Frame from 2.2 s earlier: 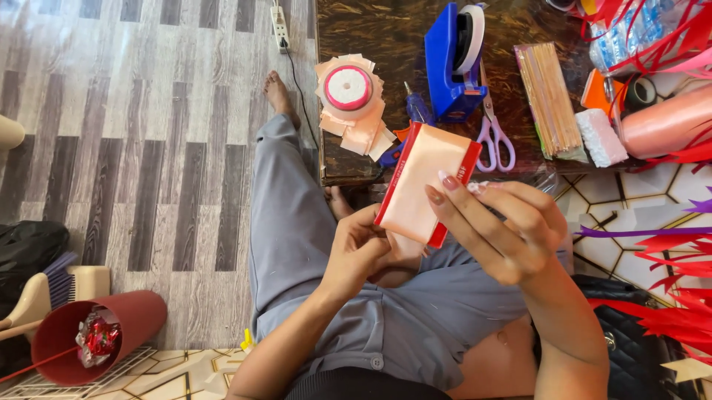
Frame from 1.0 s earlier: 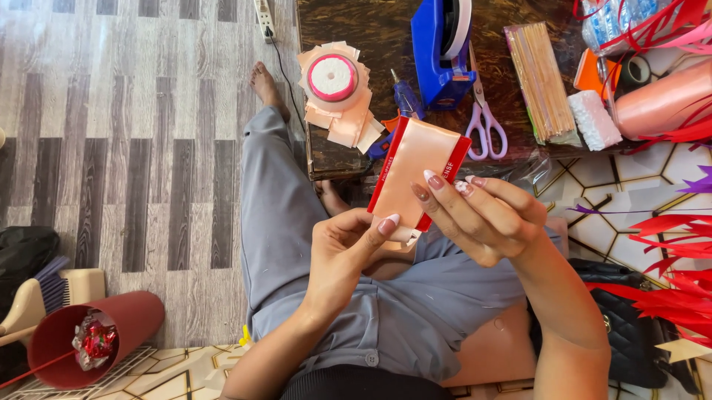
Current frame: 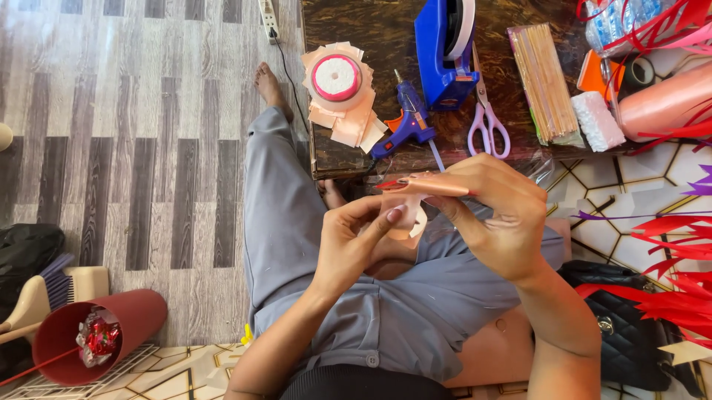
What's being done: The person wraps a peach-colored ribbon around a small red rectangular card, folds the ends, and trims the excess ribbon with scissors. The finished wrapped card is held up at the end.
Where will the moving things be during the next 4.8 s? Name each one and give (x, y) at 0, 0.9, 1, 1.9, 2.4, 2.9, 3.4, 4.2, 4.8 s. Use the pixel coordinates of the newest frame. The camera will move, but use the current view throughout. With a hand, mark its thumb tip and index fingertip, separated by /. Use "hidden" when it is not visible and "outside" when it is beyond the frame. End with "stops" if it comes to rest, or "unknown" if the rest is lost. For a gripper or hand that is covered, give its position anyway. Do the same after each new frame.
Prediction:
small red rectangular card: (425, 186) (416, 177) (413, 173) (407, 163) (430, 192) (494, 259) (510, 151) (435, 156) (437, 162)
peach satin ribbon: (425, 187) (414, 178) (411, 175) (406, 164) (434, 194) (496, 264) (513, 155) (434, 158) (434, 165)
left hand: (406, 207)/(409, 199) (383, 228)/(403, 203) (382, 231)/(401, 204) (390, 204)/(394, 201) (386, 202)/(390, 192) (375, 220)/(389, 220) (412, 219)/(418, 218) (401, 220)/(418, 206) (402, 227)/(415, 206)
right hand: (422, 190)/(421, 184) (439, 181)/(422, 172) (433, 178)/(417, 170) (447, 141)/(460, 124) (443, 201)/(441, 194) (508, 262)/(508, 228) (518, 152)/(510, 138) (438, 153)/(439, 155) (435, 162)/(438, 163)

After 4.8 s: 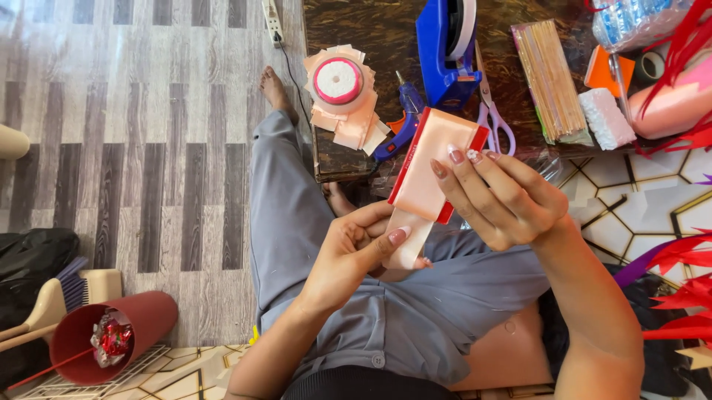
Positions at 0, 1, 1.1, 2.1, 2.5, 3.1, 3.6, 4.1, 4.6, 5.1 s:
small red rectangular card: (438, 166) (422, 166) (427, 169) (413, 183) (414, 177) (424, 190) (425, 178) (424, 183) (415, 180) (421, 173)
peach satin ribbon: (436, 168) (420, 166) (426, 169) (411, 184) (412, 178) (422, 191) (422, 179) (422, 184) (413, 180) (421, 173)
left hand: (405, 231)/(418, 209) (392, 206)/(396, 212) (395, 206)/(399, 207) (394, 222)/(402, 213) (398, 214)/(401, 207) (415, 225)/(425, 219) (402, 227)/(416, 221) (404, 218)/(410, 225) (393, 218)/(397, 220) (397, 214)/(403, 214)
right hand: (437, 165)/(439, 167) (461, 172)/(446, 129) (434, 189)/(426, 166) (429, 180)/(412, 173) (453, 176)/(434, 138) (436, 183)/(428, 181) (439, 182)/(422, 175) (434, 187)/(424, 183) (438, 200)/(421, 179) (422, 198)/(423, 194)

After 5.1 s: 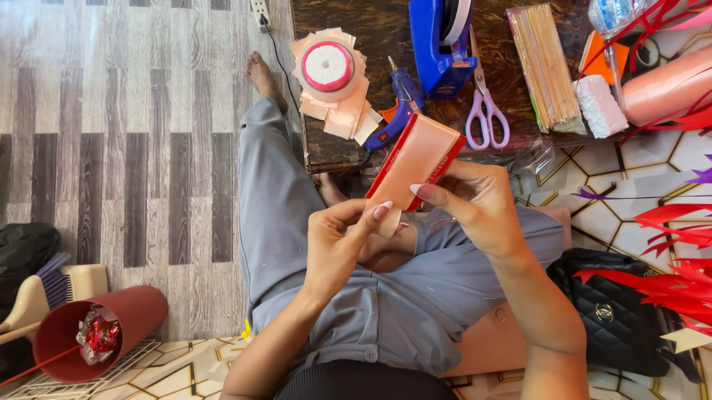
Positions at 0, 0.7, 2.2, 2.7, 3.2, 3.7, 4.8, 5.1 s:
small red rectangular card: (415, 163) (401, 185) (408, 176) (415, 176) (419, 189) (393, 171) (391, 170) (396, 173)
peach satin ribbon: (415, 163) (399, 186) (405, 177) (414, 176) (421, 190) (392, 172) stops
left hand: (390, 206)/(397, 205) (391, 212)/(401, 204) (387, 213)/(397, 205) (394, 213)/(401, 206) (398, 214)/(408, 209) (378, 210)/(390, 202) (375, 216)/(384, 209) (376, 212)/(386, 214)
right hand: (416, 189)/(416, 185) (431, 177)/(413, 172) (431, 164)/(420, 165) (420, 193)/(417, 172) (421, 189)/(414, 177) (401, 166)/(396, 169) (401, 182)/(386, 171) (406, 183)/(389, 176)

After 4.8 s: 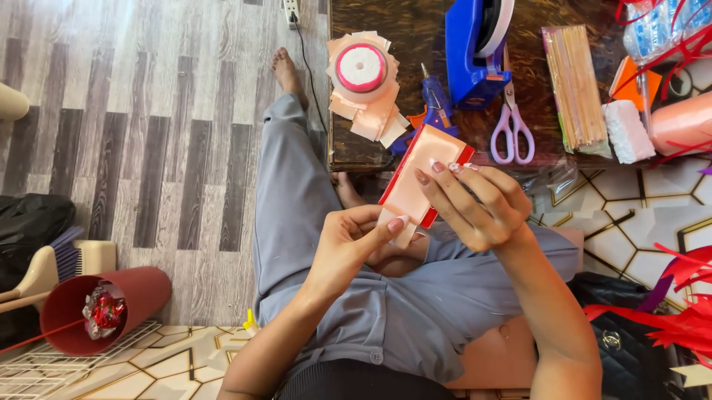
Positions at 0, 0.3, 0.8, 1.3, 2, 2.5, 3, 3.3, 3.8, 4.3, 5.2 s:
small red rectangular card: (426, 176) (429, 179) (436, 178) (434, 190) (438, 203) (461, 227) (448, 209) (443, 192) (461, 146) (386, 96) (426, 79)
peach satin ribbon: (424, 177) (426, 180) (434, 178) (431, 192) (437, 203) (464, 228) (444, 210) (440, 193) (458, 146) (383, 95) (420, 78)
lilac-handled scissors: (510, 104) (510, 104) (510, 104) (510, 104) (510, 104) (510, 104) (510, 104) (510, 104) (510, 104) (511, 106) (575, 115)
left hand: (403, 220)/(411, 214) (405, 216)/(412, 219) (411, 218)/(415, 219) (421, 224)/(433, 216) (424, 238)/(432, 230) (427, 236)/(435, 234) (417, 216)/(440, 216) (415, 220)/(425, 212) (427, 180)/(435, 157) (380, 160)/(379, 155) (407, 124)/(420, 116)
right hand: (435, 188)/(421, 177) (440, 190)/(423, 181) (453, 215)/(457, 164) (449, 188)/(442, 189) (468, 209)/(472, 201) (457, 237)/(455, 224) (450, 207)/(442, 204) (447, 190)/(437, 191) (503, 142)/(513, 116) (510, 149)/(525, 131) (573, 160)/(599, 120)

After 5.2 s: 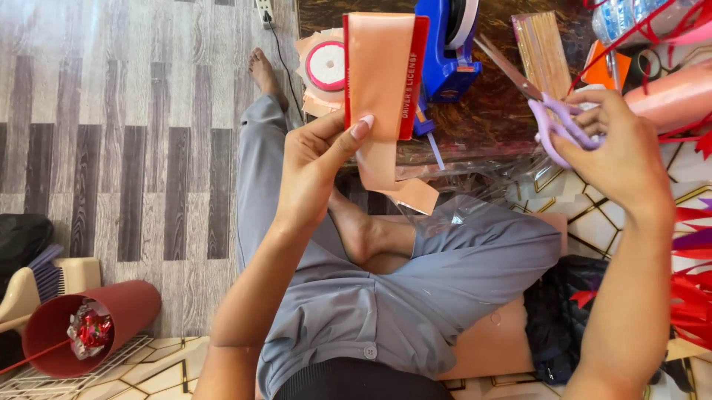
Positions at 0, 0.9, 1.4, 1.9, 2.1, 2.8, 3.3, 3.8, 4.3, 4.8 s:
small red rectangular card: (384, 77) (417, 100) (412, 96) (424, 103) (425, 102) (429, 105) (423, 106) (432, 112) (402, 107) (433, 180)
peach satin ribbon: (378, 77) (414, 100) (408, 96) (421, 103) (422, 102) (425, 104) (418, 106) (427, 112) (399, 107) (439, 177)
lilac-handled scissors: (543, 102) (498, 164) (496, 165) (499, 167) (498, 168) (492, 170) (486, 172) (482, 177) (562, 134) (516, 151)
left hand: (368, 124)/(383, 115) (393, 143)/(404, 138) (392, 139)/(405, 136) (399, 144)/(413, 138) (399, 144)/(413, 138) (408, 146)/(423, 153) (403, 147)/(419, 156) (408, 153)/(424, 159) (385, 147)/(396, 136) (401, 212)/(414, 187)
right hand: (545, 147)/(566, 106) (521, 206)/(508, 165) (520, 201)/(513, 165) (532, 190)/(517, 166) (531, 196)/(515, 163) (522, 199)/(514, 169) (512, 196)/(510, 180) (511, 199)/(501, 180) (525, 175)/(527, 147) (419, 200)/(456, 148)

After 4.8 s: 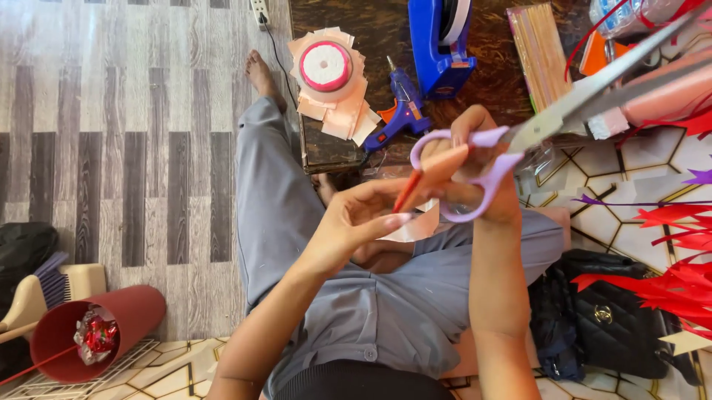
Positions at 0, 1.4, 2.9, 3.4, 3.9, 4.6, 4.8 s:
small red rectangular card: (432, 177) (282, 146) (340, 150) (326, 147) (318, 143) (372, 156) (380, 169)
peach satin ribbon: (437, 173) (282, 144) (342, 149) (324, 143) (317, 141) (374, 157) (381, 169)
lilac-handled scissors: (514, 144) (387, 271) (400, 262) (387, 265) (391, 270) (413, 248) (419, 249)
left hand: (399, 210)/(412, 184) (302, 172)/(308, 158) (333, 173)/(352, 164) (331, 171)/(344, 166) (322, 167)/(337, 162) (350, 172)/(369, 161) (356, 180)/(371, 179)
right hand: (418, 197)/(454, 143) (379, 331)/(383, 265) (395, 310)/(381, 271) (359, 312)/(377, 266) (366, 316)/(386, 269) (442, 295)/(385, 271) (449, 295)/(384, 271)

